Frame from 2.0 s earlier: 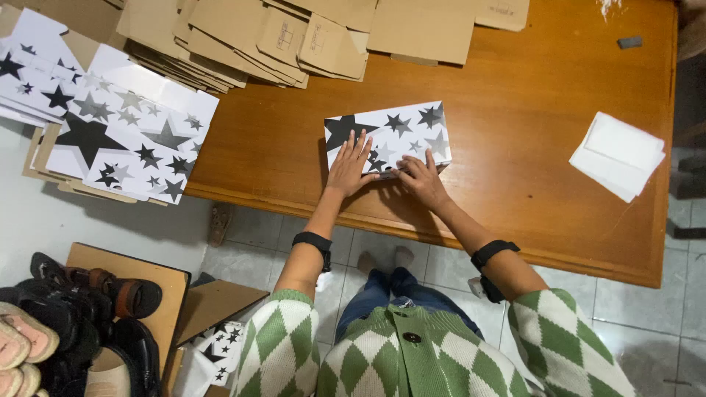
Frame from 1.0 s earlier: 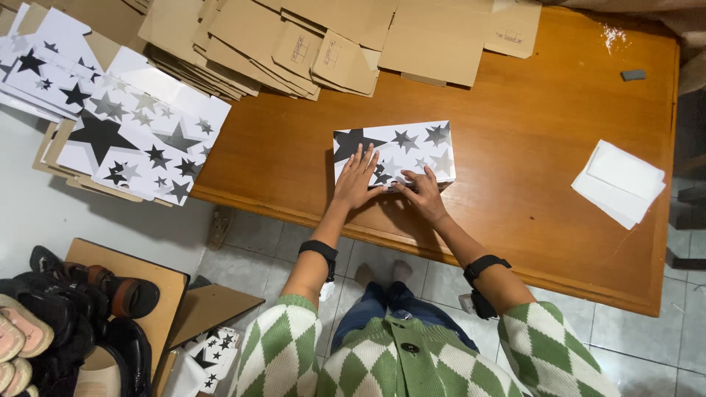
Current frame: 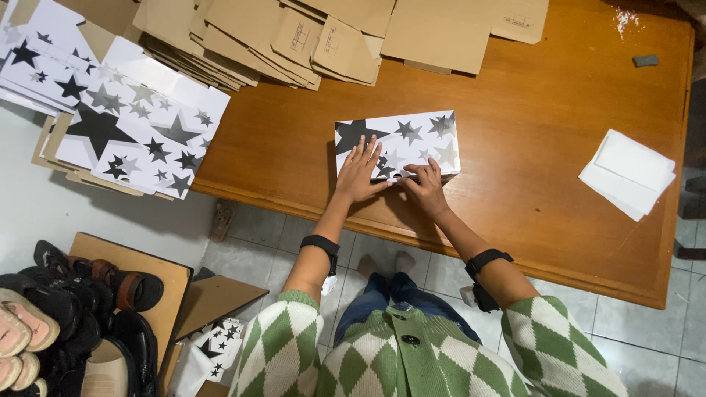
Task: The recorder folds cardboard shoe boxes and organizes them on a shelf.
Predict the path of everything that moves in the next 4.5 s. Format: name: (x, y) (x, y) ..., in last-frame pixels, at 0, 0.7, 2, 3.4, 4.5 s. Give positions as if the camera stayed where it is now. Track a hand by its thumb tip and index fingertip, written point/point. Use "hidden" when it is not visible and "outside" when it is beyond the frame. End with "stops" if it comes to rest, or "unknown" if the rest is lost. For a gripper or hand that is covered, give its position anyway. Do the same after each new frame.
white shoe box with black stars: (397, 147) (397, 146) (391, 149) (276, 207) hidden
left hand: (393, 185)/(380, 142) (392, 184)/(380, 143) (384, 179)/(373, 144) (328, 256)/(264, 243) unknown
right hand: (403, 185)/(401, 179) (405, 183)/(402, 179) (437, 159)/(432, 147) (342, 219)/(312, 192) unknown

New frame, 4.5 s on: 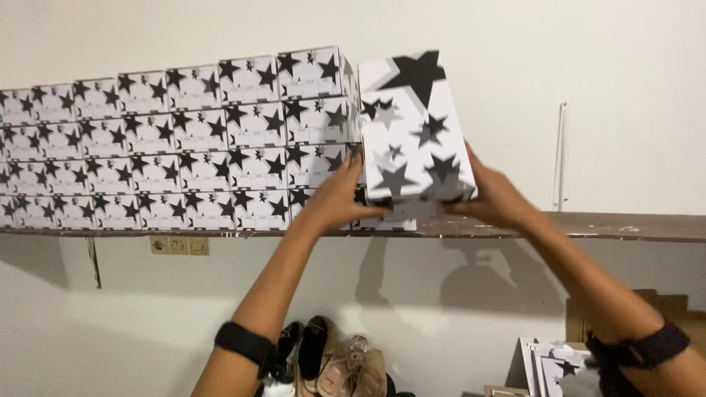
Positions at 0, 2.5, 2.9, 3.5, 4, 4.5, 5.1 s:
white shoe box with black stars: (574, 387) (574, 387) outside outside outside outside outside
left hand: (388, 217)/(365, 144) (463, 254)/(463, 238) (504, 354)/(505, 326) (538, 381)/(522, 347) outside/(516, 385) outside outside
right hand: (444, 210)/(456, 130) (538, 280)/(539, 261) outside outside outside outside outside

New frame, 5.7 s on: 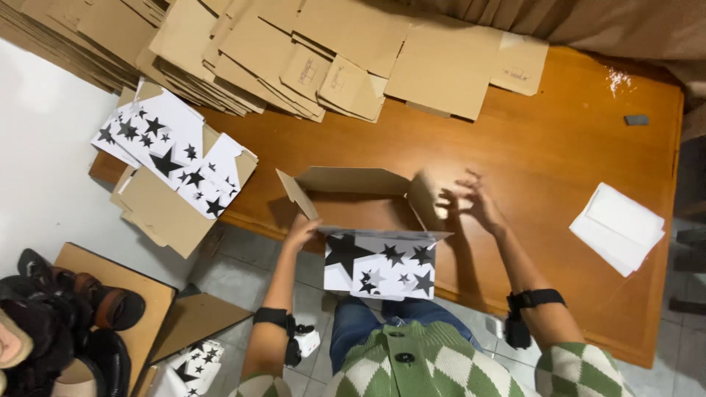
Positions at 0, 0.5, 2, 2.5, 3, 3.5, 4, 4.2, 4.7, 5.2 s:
white shoe box with black stars: (373, 226) (371, 239) (415, 160) (428, 183) (421, 197) (422, 197) (416, 191) (418, 194) stops
left hand: (317, 216)/(319, 219) (331, 216)/(334, 223) (355, 183)/(347, 189) (369, 202)/(358, 204) (370, 218)/(364, 221) (368, 217)/(361, 224) (363, 205)/(364, 207) (358, 191)/(353, 188) (368, 193)/(363, 169) (367, 198)/(378, 176)
right hand: (471, 184)/(465, 174) (437, 191)/(419, 200) (503, 164)/(491, 163) (504, 184)/(493, 183) (490, 200)/(481, 203) (487, 196)/(509, 169) (452, 203)/(452, 200) (448, 198)/(446, 192) (434, 194)/(439, 187) (429, 192)/(436, 191)

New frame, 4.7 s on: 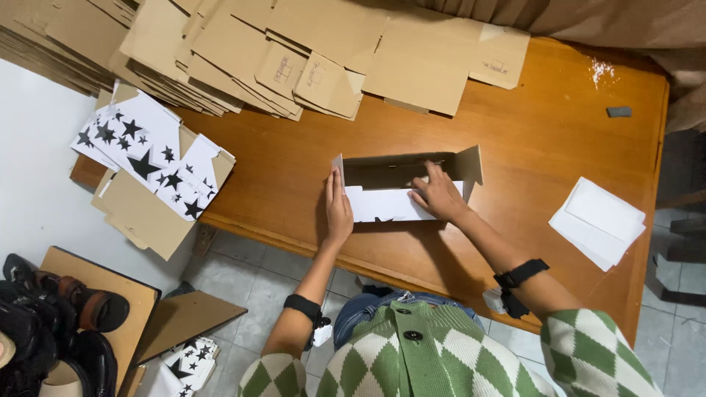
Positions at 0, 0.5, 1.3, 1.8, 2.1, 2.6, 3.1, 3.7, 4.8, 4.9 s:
left hand: (343, 192)/(338, 168) (343, 198)/(352, 175) (371, 195)/(358, 173) (375, 200)/(374, 183) (379, 193)/(375, 186) (380, 195)/(375, 191) (379, 194)/(375, 189) (378, 193)/(367, 171) (370, 172)/(344, 142) (368, 170)/(344, 142)
right hand: (410, 193)/(416, 185) (404, 191)/(412, 190) (403, 192)/(409, 190) (405, 189)/(412, 187) (441, 179)/(442, 167) (446, 191)/(442, 172) (430, 197)/(424, 181) (438, 164)/(449, 136) (420, 182)/(435, 145) (420, 182)/(436, 145)

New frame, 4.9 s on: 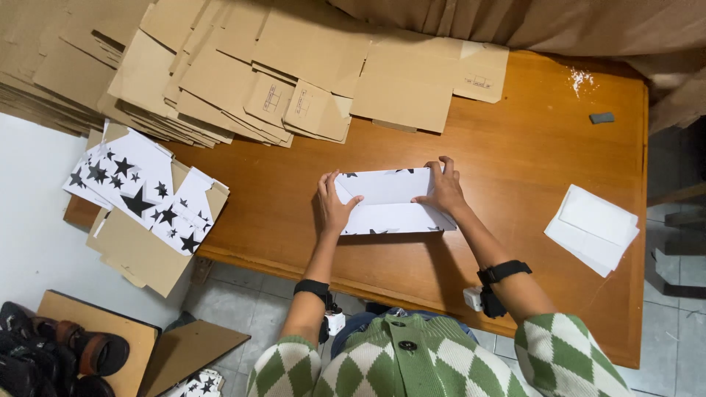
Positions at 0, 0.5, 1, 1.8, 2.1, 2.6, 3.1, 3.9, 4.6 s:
white shoe box with black stars: (393, 201) (391, 201) (394, 175) (384, 209) (379, 208) (380, 212) (383, 212) (374, 209) (377, 211)
left hand: (362, 197)/(335, 171) (325, 187)/(328, 190) (306, 170)/(318, 163) (346, 252)/(337, 215) (336, 238)/(332, 215) (337, 233)/(336, 216) (338, 232)/(338, 218) (327, 224)/(317, 210) (356, 239)/(335, 210)
right hand: (414, 205)/(427, 166) (458, 165)/(455, 166) (466, 149)/(445, 148) (430, 242)/(432, 213) (425, 236)/(427, 212) (428, 230)/(426, 219) (446, 120)/(462, 96) (411, 232)/(408, 219) (403, 241)/(409, 218)

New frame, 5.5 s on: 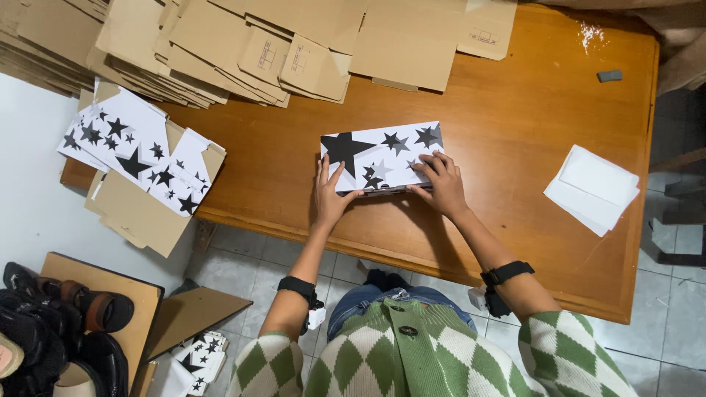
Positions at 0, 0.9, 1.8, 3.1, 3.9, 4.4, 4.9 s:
left hand: (363, 194)/(343, 164) (373, 193)/(375, 156) (344, 170)/(333, 155) (359, 153)/(356, 143) (357, 154)/(356, 143) (359, 174)/(361, 163) (347, 201)/(348, 170)
right hand: (409, 188)/(415, 166) (398, 185)/(383, 169) (434, 164)/(442, 145) (382, 158)/(381, 146) (379, 149)/(389, 136) (411, 188)/(407, 166) (449, 184)/(448, 138)

